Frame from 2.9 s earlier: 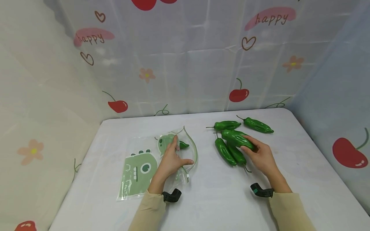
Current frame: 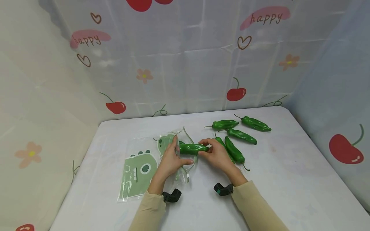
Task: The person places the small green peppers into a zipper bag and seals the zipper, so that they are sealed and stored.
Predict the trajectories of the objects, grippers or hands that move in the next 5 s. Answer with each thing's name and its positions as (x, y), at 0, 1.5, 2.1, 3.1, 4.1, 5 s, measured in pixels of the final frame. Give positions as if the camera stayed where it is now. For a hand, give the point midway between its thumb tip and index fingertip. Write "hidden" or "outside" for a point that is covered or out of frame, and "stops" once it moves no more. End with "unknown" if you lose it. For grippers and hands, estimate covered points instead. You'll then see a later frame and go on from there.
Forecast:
green pepper: (193, 149) (183, 146) (178, 146) (176, 150) stops
right hand: (200, 148) (198, 145) (192, 146) (190, 146) (207, 148) (233, 147)

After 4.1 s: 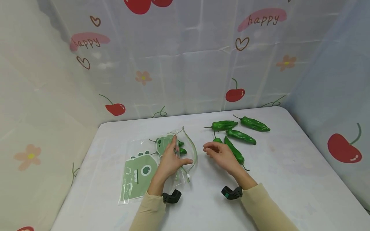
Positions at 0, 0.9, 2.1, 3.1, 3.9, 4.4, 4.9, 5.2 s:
green pepper: (234, 151) (233, 150) (234, 149) (234, 143) (213, 144) (200, 147) (196, 152) (195, 153)
right hand: (207, 148) (232, 148) (238, 152) (240, 145) (220, 145) (208, 147) (204, 151) (203, 152)

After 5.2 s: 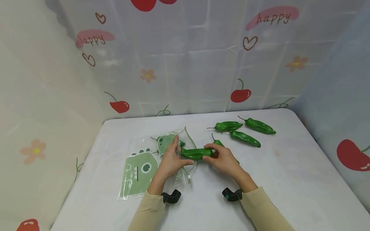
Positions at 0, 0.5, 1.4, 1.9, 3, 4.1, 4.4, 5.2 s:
green pepper: (197, 153) (195, 155) (192, 152) (189, 152) (184, 155) (181, 157) stops
right hand: (205, 152) (204, 154) (205, 149) (204, 151) (198, 153) (200, 149) (202, 149) (217, 143)

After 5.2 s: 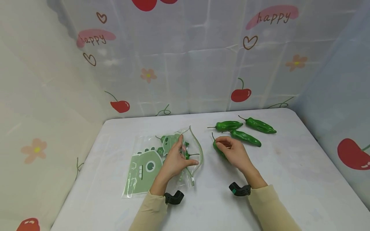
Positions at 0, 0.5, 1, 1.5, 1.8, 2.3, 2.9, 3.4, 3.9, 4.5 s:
green pepper: (221, 150) (223, 151) (223, 151) (222, 152) (223, 152) (225, 150) (230, 145) (225, 143) (211, 147) (205, 148)
right hand: (218, 142) (224, 143) (224, 147) (224, 150) (224, 152) (227, 149) (232, 143) (229, 140) (215, 144) (211, 145)

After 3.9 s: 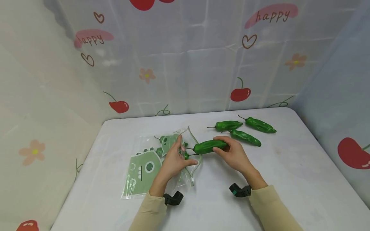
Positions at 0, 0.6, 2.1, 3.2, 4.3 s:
green pepper: (210, 147) (204, 149) (197, 149) (192, 148) (185, 149)
right hand: (215, 144) (211, 145) (211, 148) (208, 147) (195, 150)

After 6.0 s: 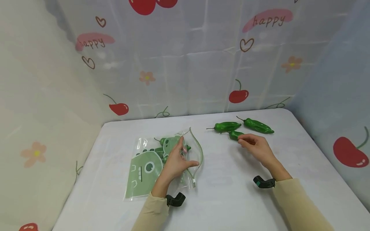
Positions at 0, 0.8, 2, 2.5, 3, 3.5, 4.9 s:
green pepper: (241, 137) (243, 138) (244, 138) (239, 142) (228, 142) (218, 145) (209, 150)
right hand: (240, 139) (248, 135) (248, 139) (244, 143) (234, 143) (223, 147) (213, 150)

